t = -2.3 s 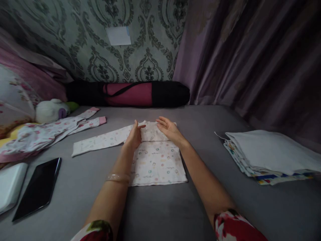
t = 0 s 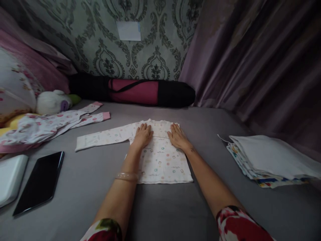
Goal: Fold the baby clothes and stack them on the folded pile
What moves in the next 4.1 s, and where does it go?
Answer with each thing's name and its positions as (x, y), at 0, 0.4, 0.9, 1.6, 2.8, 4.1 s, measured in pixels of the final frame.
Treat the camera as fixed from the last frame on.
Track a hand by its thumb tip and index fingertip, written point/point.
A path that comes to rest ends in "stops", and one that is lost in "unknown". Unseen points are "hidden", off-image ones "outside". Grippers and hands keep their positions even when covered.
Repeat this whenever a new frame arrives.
white printed long-sleeve baby shirt: (159, 152) (159, 152) (156, 152) (152, 153) (153, 152) (159, 151)
left hand: (152, 132)/(150, 127) (148, 132)/(147, 128) (142, 129)/(142, 126) (134, 129)/(136, 122) (137, 130)/(140, 124) (146, 131)/(147, 129)
right hand: (169, 132)/(172, 125) (159, 128)/(163, 121) (157, 127)/(160, 120) (147, 127)/(151, 119) (144, 126)/(149, 119) (167, 127)/(172, 121)

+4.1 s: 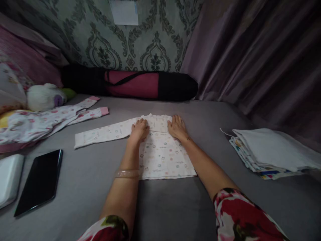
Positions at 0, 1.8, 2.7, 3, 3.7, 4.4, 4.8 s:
white printed long-sleeve baby shirt: (160, 147) (152, 147) (152, 148) (156, 148) (158, 146) (156, 147) (158, 149)
left hand: (147, 127)/(148, 124) (90, 131)/(85, 130) (118, 101)/(118, 101) (147, 106)/(147, 107) (137, 134)/(136, 120) (133, 130)/(134, 122) (148, 125)/(148, 120)
right hand: (169, 121)/(173, 116) (140, 125)/(137, 122) (129, 127)/(135, 117) (161, 116)/(152, 120) (165, 121)/(163, 116) (176, 123)/(174, 114) (151, 131)/(150, 124)

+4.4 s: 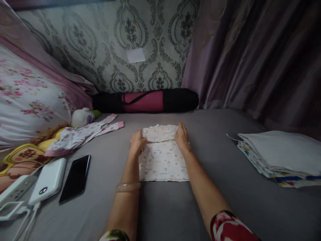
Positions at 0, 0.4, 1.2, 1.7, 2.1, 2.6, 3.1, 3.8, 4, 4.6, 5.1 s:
left hand: (143, 139)/(143, 132) (156, 134)/(155, 130) (157, 132)/(153, 127) (160, 135)/(158, 130) (160, 135)/(159, 131) (157, 133)/(153, 128) (154, 133)/(149, 130) (150, 133)/(144, 131) (150, 131)/(144, 128) (158, 134)/(154, 130) (161, 135)/(160, 129)
right hand: (180, 131)/(178, 123) (158, 139)/(157, 133) (165, 134)/(167, 127) (162, 136)/(161, 131) (162, 136)/(162, 130) (165, 134)/(167, 128) (169, 134)/(172, 128) (178, 133)/(184, 129) (177, 130)/(182, 126) (169, 133)/(172, 128) (164, 135)/(164, 129)

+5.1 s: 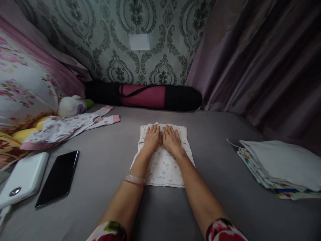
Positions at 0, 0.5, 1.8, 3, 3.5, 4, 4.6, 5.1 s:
white printed long-sleeve baby shirt: (163, 155) (163, 155) (165, 159) (165, 138) (164, 135) stops
left hand: (160, 134)/(159, 128) (160, 136)/(159, 131) (136, 184)/(139, 184) (141, 131)/(143, 134) (145, 126)/(144, 126) (139, 131)/(137, 136) (141, 147)/(136, 148) (159, 136)/(162, 133)
right hand: (164, 135)/(164, 128) (162, 136)/(163, 130) (198, 187)/(191, 187) (188, 135)/(186, 134) (185, 129)/(186, 130) (188, 134)/(188, 142) (187, 147)/(189, 149) (167, 136)/(165, 129)

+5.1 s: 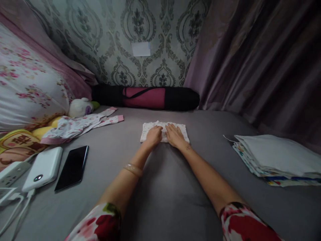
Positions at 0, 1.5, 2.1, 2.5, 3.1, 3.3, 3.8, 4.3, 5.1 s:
left hand: (160, 132)/(163, 130) (161, 130)/(160, 126) (156, 129)/(152, 124) (153, 128)/(148, 124) (154, 128)/(150, 124) (154, 128)/(150, 124) (146, 120)/(148, 124) (141, 119)/(144, 125) (139, 120)/(143, 125)
right hand: (167, 132)/(166, 126) (167, 131)/(168, 125) (171, 130)/(175, 125) (177, 128)/(181, 123) (174, 129)/(177, 124) (174, 129)/(177, 124) (167, 130)/(169, 124) (160, 130)/(162, 124) (151, 130)/(153, 124)

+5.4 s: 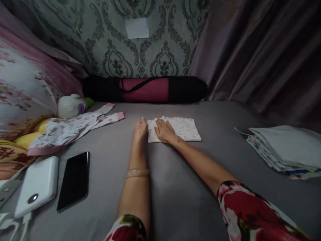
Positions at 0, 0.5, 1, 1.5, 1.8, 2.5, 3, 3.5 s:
left hand: (142, 118)/(147, 122) (143, 118)/(147, 123) (143, 118)/(147, 124) (158, 119)/(159, 117) (161, 128)/(162, 122) (162, 126)/(158, 122) (161, 126)/(156, 121) (156, 124)/(156, 125)
right hand: (155, 128)/(156, 121) (150, 129)/(151, 122) (143, 133)/(144, 123) (162, 127)/(162, 119) (165, 129)/(164, 122) (173, 126)/(175, 119) (180, 123)/(183, 118) (181, 122)/(182, 120)

